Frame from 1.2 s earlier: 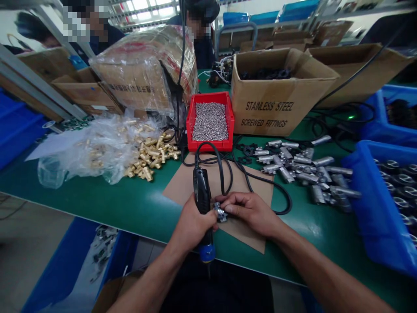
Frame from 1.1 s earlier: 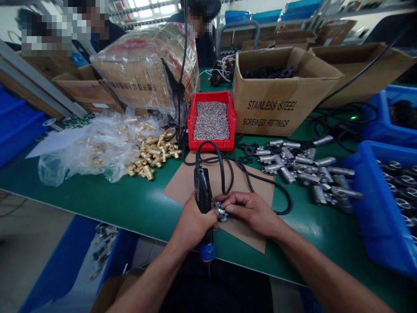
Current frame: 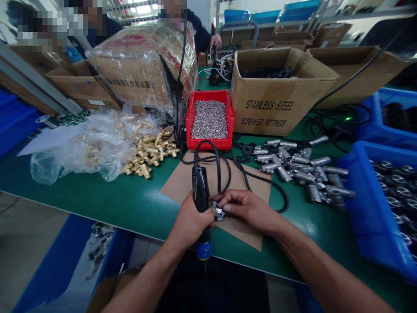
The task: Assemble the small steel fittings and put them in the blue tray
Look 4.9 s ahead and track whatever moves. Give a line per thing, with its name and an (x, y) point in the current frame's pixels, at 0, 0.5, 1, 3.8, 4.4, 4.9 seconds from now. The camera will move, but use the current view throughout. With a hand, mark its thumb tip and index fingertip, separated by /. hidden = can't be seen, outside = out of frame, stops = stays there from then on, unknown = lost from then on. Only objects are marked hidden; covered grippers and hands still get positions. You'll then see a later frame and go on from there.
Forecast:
black electric screwdriver with blue tip: (201, 207) (201, 207) (190, 208) hidden hidden (174, 197)
small steel tee fitting: (218, 210) (218, 211) (219, 211) outside hidden hidden
small steel tee fitting: hidden hidden hidden hidden (328, 194) (307, 202)
left hand: (218, 208)/(213, 197) (218, 208)/(212, 200) (207, 201)/(199, 193) unknown
right hand: (221, 207)/(221, 210) (220, 208)/(216, 203) (214, 227)/(209, 205) outside (328, 205)/(333, 189) (311, 212)/(310, 198)

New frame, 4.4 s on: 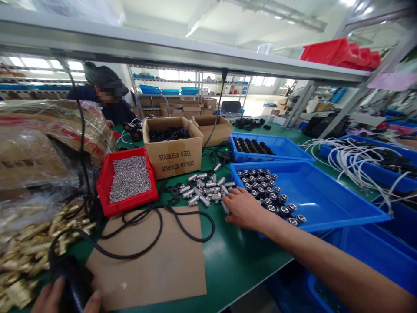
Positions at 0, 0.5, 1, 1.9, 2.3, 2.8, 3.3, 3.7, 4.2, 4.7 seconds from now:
small steel tee fitting: (225, 207) (219, 218) (205, 221) (163, 262) (158, 265) (156, 268) (157, 268) (156, 268) (153, 271) (159, 268)
black plastic mounting ring: hidden hidden hidden hidden (145, 270) (162, 264) (162, 263) (162, 263) (158, 267) (165, 265)
right hand: (228, 215)/(226, 202) (223, 225)/(219, 215) (205, 230)/(200, 215) (164, 275)/(160, 256) (160, 283)/(150, 263) (155, 288)/(149, 259) (156, 288)/(150, 252) (155, 288)/(150, 253) (141, 229)/(135, 218) unknown

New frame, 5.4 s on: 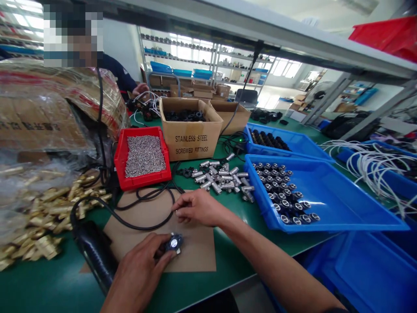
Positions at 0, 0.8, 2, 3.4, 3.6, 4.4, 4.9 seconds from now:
black plastic mounting ring: (179, 241) (165, 248) (179, 242) (176, 242) (174, 246) (176, 240) (176, 241)
left hand: (170, 249)/(173, 242) (169, 251)/(172, 244) (169, 250)/(174, 242) (169, 253)/(170, 245) (168, 253)/(167, 248) (169, 253)/(170, 244) (169, 254)/(170, 245)
right hand: (174, 214)/(170, 213) (176, 245)/(174, 244) (143, 157)/(142, 159) (170, 230)/(167, 233) (169, 239)/(168, 242) (142, 170)/(143, 165) (137, 166)/(140, 164)

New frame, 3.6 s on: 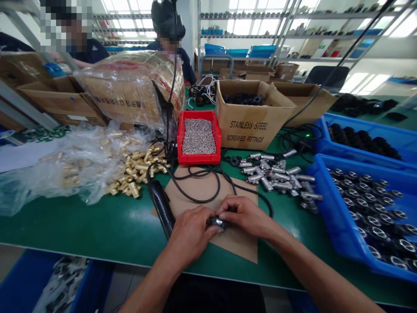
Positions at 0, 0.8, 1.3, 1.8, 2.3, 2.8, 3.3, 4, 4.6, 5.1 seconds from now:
black electric screwdriver with blue tip: (164, 214) (164, 214) (164, 214) (164, 214) (164, 214) (164, 214) (164, 214) (167, 184) (182, 205) (180, 203)
black plastic mounting ring: (223, 223) (225, 220) (225, 220) (226, 221) (225, 218) (224, 215) (226, 219) (227, 220) stops
left hand: (217, 227)/(216, 223) (217, 228)/(218, 220) (218, 228)/(218, 221) (219, 228)/(219, 221) (219, 230)/(216, 225) (218, 228)/(219, 222) (206, 222)/(206, 210) (202, 202)/(190, 175) (227, 204)/(218, 186) (221, 200)/(213, 185)
right hand: (220, 216)/(218, 218) (199, 148)/(199, 144) (194, 144)/(196, 143) (213, 173)/(208, 172) (217, 225)/(217, 227) (217, 222)/(215, 213) (220, 234)/(216, 217) stops

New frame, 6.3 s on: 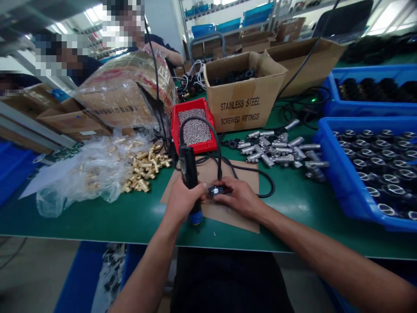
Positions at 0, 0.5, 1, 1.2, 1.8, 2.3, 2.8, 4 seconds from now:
black electric screwdriver with blue tip: (191, 183) (201, 186) (200, 187) (200, 185) (199, 185) (198, 184) (200, 185) (155, 166)
left hand: (206, 182)/(198, 174) (214, 191)/(209, 185) (212, 191)/(209, 185) (212, 191)/(208, 185) (212, 190)/(208, 185) (211, 190)/(207, 184) (211, 189)/(208, 184) (188, 166)/(179, 164)
right hand: (215, 198)/(212, 186) (221, 208)/(219, 202) (217, 233)/(214, 233) (216, 233)/(213, 236) (223, 192)/(221, 191) (215, 190)/(218, 191) (214, 190)/(215, 186) (208, 198)/(203, 188)

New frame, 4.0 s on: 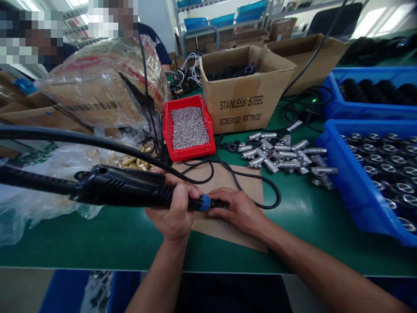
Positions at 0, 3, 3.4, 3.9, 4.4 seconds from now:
black electric screwdriver with blue tip: (140, 190) (164, 213) (162, 205) stops
small steel tee fitting: hidden (324, 184) (221, 209) (230, 215) (227, 210)
left hand: (185, 182)/(174, 179) (171, 202)/(156, 191) (186, 185)/(181, 172) (237, 143)/(237, 145) (219, 201)/(221, 200)
right hand: (209, 214)/(203, 202) (330, 185)/(321, 182) (227, 217)/(222, 211) (233, 222)/(216, 210) (229, 225)/(220, 190)

